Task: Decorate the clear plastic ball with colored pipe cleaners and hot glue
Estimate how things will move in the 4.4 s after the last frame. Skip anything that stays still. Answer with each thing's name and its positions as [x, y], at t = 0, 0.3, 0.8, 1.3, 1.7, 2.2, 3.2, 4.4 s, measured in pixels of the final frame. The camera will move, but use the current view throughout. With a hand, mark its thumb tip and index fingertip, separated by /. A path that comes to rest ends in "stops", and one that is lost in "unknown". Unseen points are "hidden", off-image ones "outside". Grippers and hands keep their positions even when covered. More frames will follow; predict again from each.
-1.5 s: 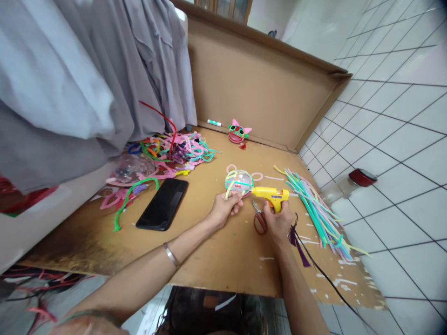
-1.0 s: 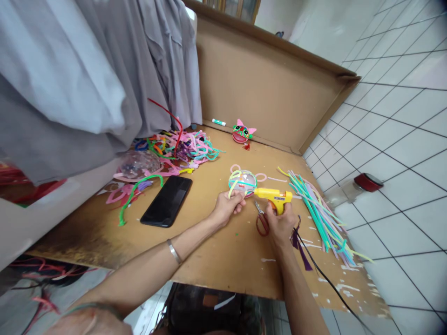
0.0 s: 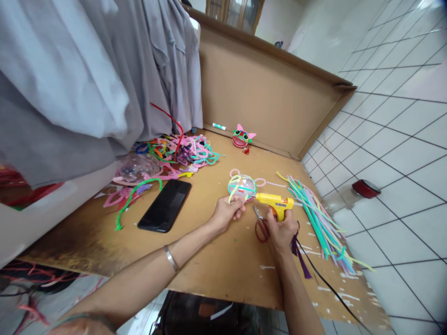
yellow hot glue gun: [278, 203] [279, 201] [288, 208] stops
pale yellow pipe cleaner piece: [233, 193] [233, 192] [236, 198] [230, 185] [241, 202] [243, 209] [243, 212] [244, 213]
left hand: [247, 199]/[242, 209] [247, 199]/[243, 207] [254, 204]/[248, 208] [246, 194]/[237, 198] [244, 191]/[242, 194] [250, 197]/[242, 203] stops
right hand: [272, 208]/[276, 216] [273, 207]/[277, 213] [283, 209]/[289, 210] [242, 195]/[239, 198] [249, 195]/[250, 196] [249, 199]/[248, 200] stops

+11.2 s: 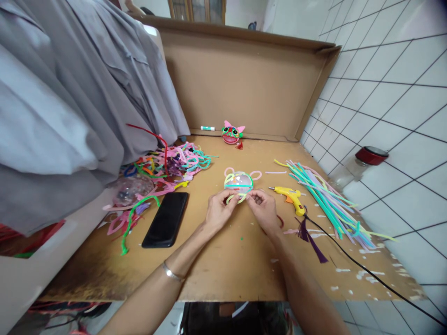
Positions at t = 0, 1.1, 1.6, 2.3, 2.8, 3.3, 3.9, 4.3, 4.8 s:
pale yellow pipe cleaner piece: [235, 198] [238, 193] [233, 194] [237, 192] [237, 192] [232, 196] [251, 173] [246, 183] [249, 190]
left hand: [239, 197]/[239, 199] [229, 187]/[226, 202] [244, 197]/[240, 206] [238, 193]/[237, 200] [234, 191]/[233, 199] [243, 197]/[239, 202] [231, 181]/[223, 172] [238, 191]/[233, 178] [238, 200]/[238, 182]
right hand: [247, 196]/[246, 200] [248, 195]/[249, 198] [244, 196]/[245, 201] [248, 194]/[248, 198] [247, 195]/[247, 200] [243, 196]/[245, 201] [259, 181]/[260, 183] [257, 187]/[258, 189] [260, 193]/[260, 196]

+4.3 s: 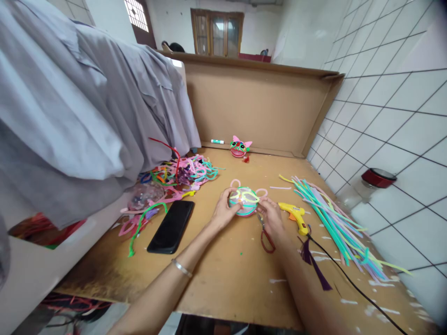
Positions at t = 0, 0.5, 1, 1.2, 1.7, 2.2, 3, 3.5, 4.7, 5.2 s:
pale yellow pipe cleaner piece: [249, 197] [251, 204] [246, 206] [246, 206] [253, 202] [246, 206] [245, 208] [243, 207] stops
right hand: [259, 202]/[260, 204] [262, 208]/[262, 211] [257, 209]/[258, 212] [256, 210]/[257, 213] [260, 208]/[260, 210] [255, 210]/[256, 214] [254, 211]/[255, 214] [251, 211]/[253, 215] [252, 210]/[253, 211] [253, 210]/[250, 213]

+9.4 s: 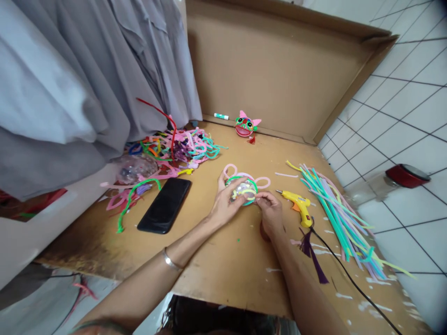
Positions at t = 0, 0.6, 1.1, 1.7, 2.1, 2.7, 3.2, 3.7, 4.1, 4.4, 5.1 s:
pale yellow pipe cleaner piece: [247, 194] [247, 193] [247, 193] [248, 192] [249, 192] [250, 192] [250, 193] [266, 188] [256, 185] [251, 188] [247, 191]
left hand: [245, 196]/[247, 181] [246, 195]/[244, 183] [247, 194]/[242, 185] [246, 194]/[237, 185] [247, 198]/[237, 184] stops
right hand: [256, 199]/[256, 198] [255, 198]/[256, 197] [255, 197]/[257, 196] [257, 196]/[255, 197] [257, 195]/[255, 196] [257, 196]/[254, 196] [257, 197]/[253, 198] [265, 193]/[265, 196] [263, 194]/[263, 195] [258, 196]/[257, 196] [257, 198]/[252, 197]

